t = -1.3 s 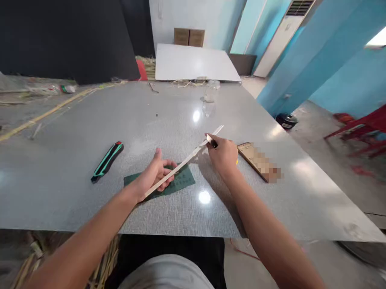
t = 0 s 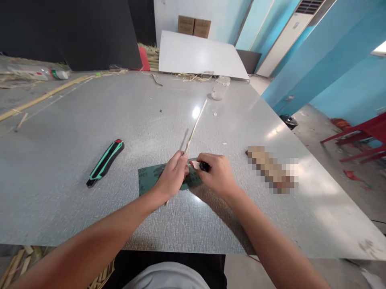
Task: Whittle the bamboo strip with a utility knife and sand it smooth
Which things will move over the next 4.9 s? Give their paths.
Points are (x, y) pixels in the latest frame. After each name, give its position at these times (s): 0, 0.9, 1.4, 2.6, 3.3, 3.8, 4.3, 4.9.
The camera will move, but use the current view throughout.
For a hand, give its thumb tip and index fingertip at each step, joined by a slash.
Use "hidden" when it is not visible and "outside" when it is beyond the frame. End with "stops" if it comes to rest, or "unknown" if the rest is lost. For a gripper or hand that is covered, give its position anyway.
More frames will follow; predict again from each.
bamboo strip: (186, 151) (197, 162) (194, 160) (189, 157) (191, 160) (190, 162) (194, 169) (185, 160)
yellow utility knife: (213, 169) (217, 169) (213, 159) (212, 157) (214, 158) (216, 158) (232, 146) (222, 155)
left hand: (189, 154)/(185, 163) (199, 167)/(195, 178) (199, 162)/(190, 174) (190, 163)/(183, 176) (191, 167)/(183, 179) (191, 169)/(184, 182) (195, 171)/(185, 184) (189, 157)/(195, 174)
right hand: (198, 166)/(202, 171) (203, 166)/(203, 168) (203, 155)/(199, 156) (201, 153)/(199, 155) (203, 155)/(201, 157) (205, 153)/(202, 156) (220, 144)/(216, 144) (210, 150)/(207, 152)

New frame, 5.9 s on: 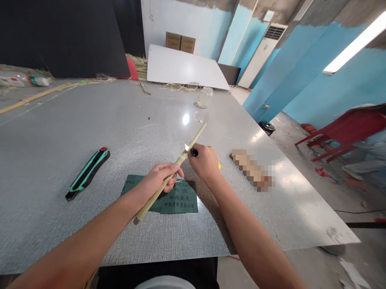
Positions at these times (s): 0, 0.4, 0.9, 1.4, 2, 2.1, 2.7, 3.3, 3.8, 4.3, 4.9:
bamboo strip: (174, 169) (172, 169) (171, 167) (167, 166) (165, 167) stops
yellow utility knife: (204, 158) (203, 159) (200, 161) (198, 162) (196, 159) (195, 160) (195, 157) (191, 162) (189, 164) (194, 161) (190, 165)
left hand: (181, 163)/(181, 177) (179, 163)/(183, 174) (175, 167)/(178, 170) (171, 164)/(174, 174) (169, 164)/(174, 168) (169, 164)/(175, 167) (168, 160)/(174, 166) (172, 157)/(172, 165) (173, 159)/(171, 163) (167, 168)/(175, 165) (175, 159)/(167, 169)
right hand: (192, 153)/(190, 156) (189, 155)/(187, 157) (185, 160)/(186, 163) (182, 159)/(185, 162) (176, 156)/(183, 157) (176, 156)/(183, 158) (178, 150)/(182, 157) (174, 155)/(176, 160) (172, 158)/(175, 168) (177, 151)/(179, 160) (174, 161)/(174, 167)

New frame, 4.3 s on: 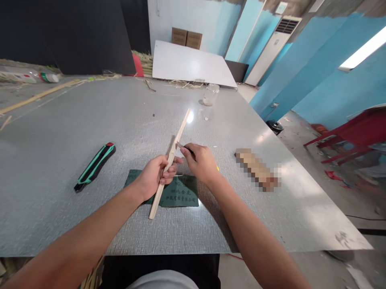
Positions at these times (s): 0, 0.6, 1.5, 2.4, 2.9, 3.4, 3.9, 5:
bamboo strip: (169, 162) (168, 162) (167, 162) (164, 161) (164, 157) stops
yellow utility knife: (199, 158) (195, 162) (192, 164) (189, 160) (191, 158) (192, 154) (191, 156) (189, 177)
left hand: (172, 164)/(179, 162) (180, 155)/(171, 165) (181, 155)/(168, 167) (176, 152)/(167, 162) (176, 149)/(166, 161) (177, 151)/(168, 160) (180, 153)/(170, 161) (178, 152)/(174, 166)
right hand: (182, 148)/(183, 157) (178, 157)/(179, 164) (177, 160)/(176, 166) (174, 155)/(180, 158) (174, 153)/(179, 156) (177, 150)/(181, 152) (179, 152)/(178, 157) (173, 158)/(172, 160)

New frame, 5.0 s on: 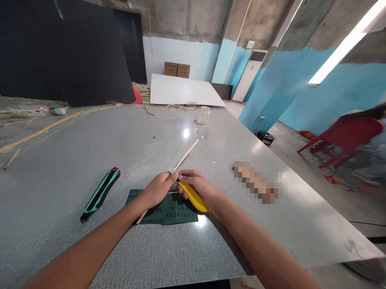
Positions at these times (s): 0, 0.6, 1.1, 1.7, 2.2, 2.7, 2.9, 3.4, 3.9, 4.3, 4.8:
bamboo strip: (169, 177) (167, 179) (166, 179) (164, 180) (165, 183) (164, 184) stops
yellow utility knife: (193, 196) (191, 198) (190, 197) (191, 198) (193, 199) (191, 198) (193, 198) (193, 199) (190, 201) (185, 200) (189, 200)
left hand: (180, 172)/(177, 185) (180, 173)/(177, 186) (178, 173)/(172, 190) (178, 173)/(178, 181) (179, 175)/(177, 187) (179, 173)/(172, 189) (179, 175)/(174, 189) (179, 175)/(173, 189) (178, 175)/(171, 190) (178, 174)/(172, 192) (178, 174)/(175, 189)

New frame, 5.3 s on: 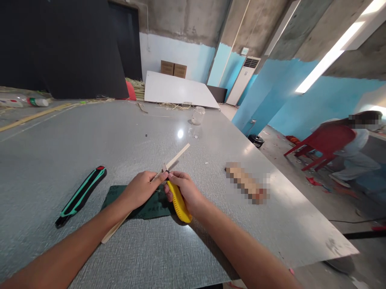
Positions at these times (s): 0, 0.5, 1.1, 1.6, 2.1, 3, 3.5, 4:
yellow utility knife: (178, 200) (179, 200) (183, 201) (183, 200) (181, 199) (180, 200) (180, 200) (183, 191)
right hand: (166, 173)/(166, 178) (165, 177)/(165, 180) (165, 179)/(165, 183) (166, 178)/(165, 181) (166, 177)/(165, 179) (166, 176)/(164, 180) (166, 176)/(164, 180) (176, 166)/(175, 170)

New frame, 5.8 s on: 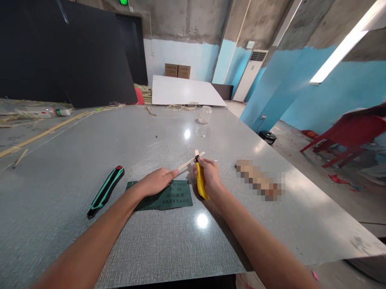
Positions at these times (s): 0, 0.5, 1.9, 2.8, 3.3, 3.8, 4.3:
bamboo strip: (157, 184) (153, 187) (144, 197) (142, 198) (133, 204) (136, 201) (137, 198)
yellow utility knife: (201, 178) (206, 182) (194, 194) (194, 197) stops
left hand: (180, 170)/(166, 182) (173, 174)/(169, 185) (176, 173)/(171, 186) (178, 174)/(173, 185) (178, 174)/(170, 189) stops
right hand: (196, 157)/(196, 161) (195, 164)/(194, 167) (180, 173)/(179, 179) (177, 177)/(177, 181) stops

